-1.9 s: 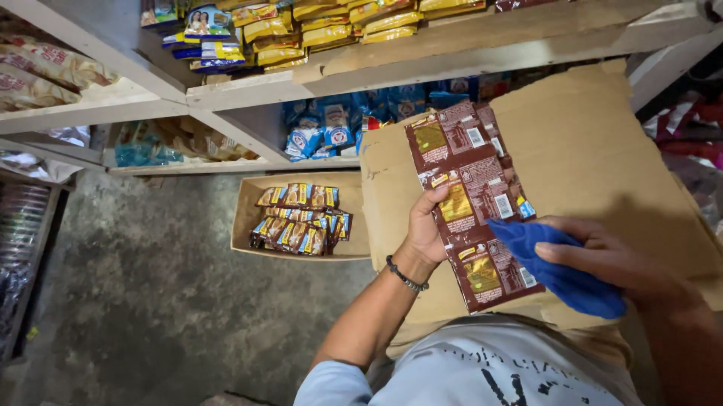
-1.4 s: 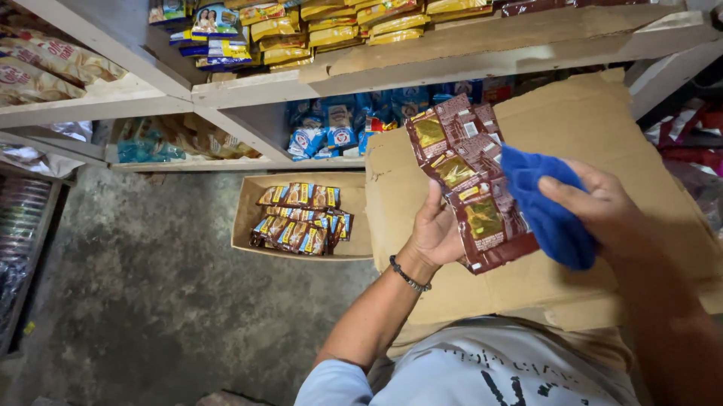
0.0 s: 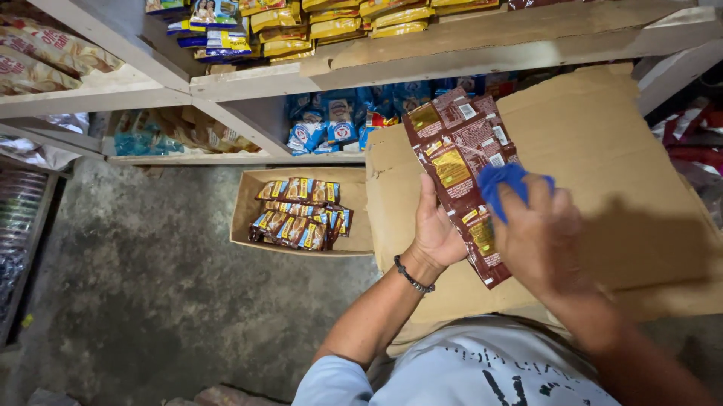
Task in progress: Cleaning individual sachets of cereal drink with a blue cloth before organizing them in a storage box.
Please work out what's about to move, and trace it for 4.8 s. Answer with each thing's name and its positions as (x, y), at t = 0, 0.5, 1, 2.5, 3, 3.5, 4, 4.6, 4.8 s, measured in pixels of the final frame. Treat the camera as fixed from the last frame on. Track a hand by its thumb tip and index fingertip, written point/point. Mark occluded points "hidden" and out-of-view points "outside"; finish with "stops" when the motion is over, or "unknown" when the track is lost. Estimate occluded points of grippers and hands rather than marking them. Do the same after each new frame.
blue cloth: (508, 187) (509, 198) (516, 200) (587, 250) (578, 290) (554, 303) (667, 265) (606, 287) (585, 304)
brown Energen sachet strip: (465, 186) (475, 196) (470, 190) (472, 200) (476, 197) (489, 204) (562, 210) (530, 267) (520, 269)
left hand: (418, 170)/(476, 174) (439, 177)/(482, 180) (439, 177)/(481, 178) (431, 180)/(485, 174) (425, 174)/(485, 178) (430, 168)/(479, 169) (466, 208)/(531, 212) (484, 271)/(503, 246) (483, 288)/(497, 264)
right hand: (493, 213)/(500, 188) (504, 225)/(503, 193) (501, 224)/(509, 191) (596, 256)/(581, 217) (578, 298)/(540, 240) (559, 319)/(541, 282) (628, 213)/(600, 206) (625, 277)/(580, 241) (599, 295)/(552, 268)

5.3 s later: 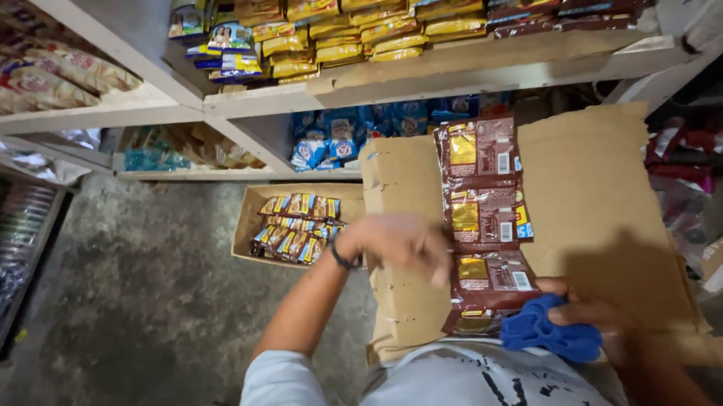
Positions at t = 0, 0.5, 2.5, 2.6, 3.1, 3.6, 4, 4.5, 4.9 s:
blue cloth: (549, 329) (578, 265) (591, 143) (604, 139) (454, 225) (466, 157) (479, 127) (440, 207) (500, 167)
brown Energen sachet strip: (491, 293) (496, 228) (481, 176) (487, 176) (484, 170) (486, 172) (479, 184) (476, 173) (474, 178)
left hand: (438, 279)/(427, 272) (444, 150)/(520, 162) (448, 161)/(482, 163) (447, 159)/(484, 160) (417, 155)/(478, 155) (419, 155)/(478, 158) (417, 152)/(475, 148) (416, 155)/(475, 152) (410, 162)/(472, 150)
right hand: (558, 321)/(525, 291) (565, 249)/(537, 233) (626, 117)/(585, 95) (624, 127)/(624, 92) (444, 248)/(424, 231) (467, 181)/(449, 156) (481, 146)/(479, 120) (446, 237)/(425, 207) (497, 191)/(490, 164)

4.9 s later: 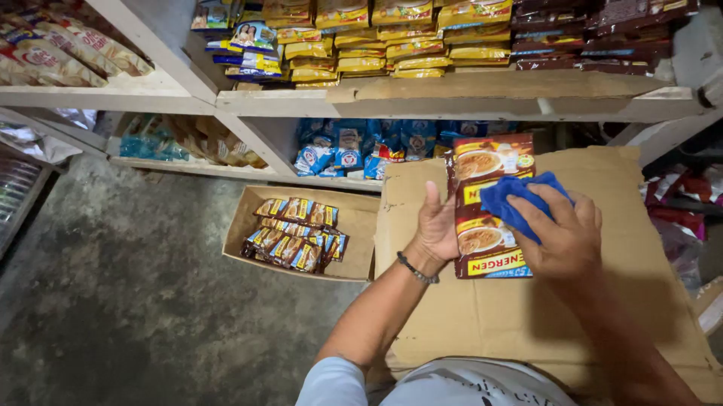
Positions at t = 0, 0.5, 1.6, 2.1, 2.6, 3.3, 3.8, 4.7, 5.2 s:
blue cloth: (522, 200) (524, 155) (490, 153) (489, 215) (473, 206) (506, 167) (512, 156) (512, 170) (600, 298)
brown Energen sachet strip: (494, 208) (492, 214) (493, 229) (492, 219) (489, 212) (491, 228) (495, 230) (493, 234) (498, 218)
left hand: (431, 185)/(493, 180) (428, 162)/(487, 152) (456, 178)/(491, 183) (450, 163)/(483, 169) (436, 170)/(474, 171) (440, 177)/(490, 176) (435, 176)/(490, 176) (447, 177)/(492, 184) (452, 167)/(494, 168)
right hand: (516, 223)/(513, 196) (510, 184)/(518, 152) (477, 182)/(471, 157) (471, 234)/(457, 214) (462, 229)/(451, 207) (489, 188)/(486, 164) (507, 187)/(507, 164) (501, 189)/(507, 163) (615, 285)/(585, 256)

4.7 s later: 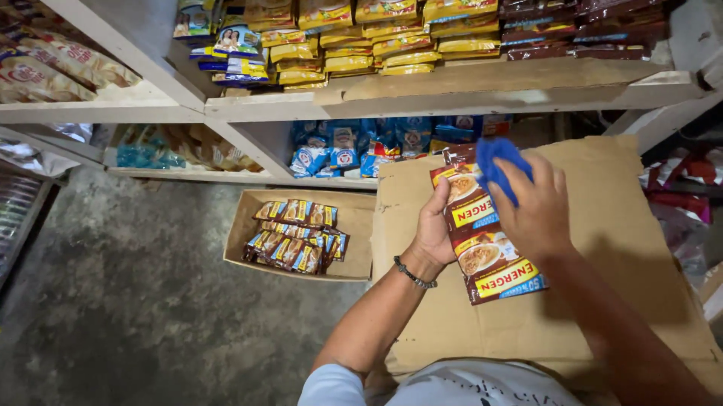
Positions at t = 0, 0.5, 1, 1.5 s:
blue cloth: (500, 168) (598, 293) (542, 309) (577, 269)
brown Energen sachet strip: (487, 232) (490, 217) (495, 217) (496, 203)
left hand: (437, 177)/(483, 182) (441, 169)/(482, 167) (447, 157)/(494, 169) (474, 184)/(516, 190)
right hand: (491, 188)/(495, 162) (611, 280)/(581, 250) (545, 300)/(522, 270) (583, 241)/(567, 229)

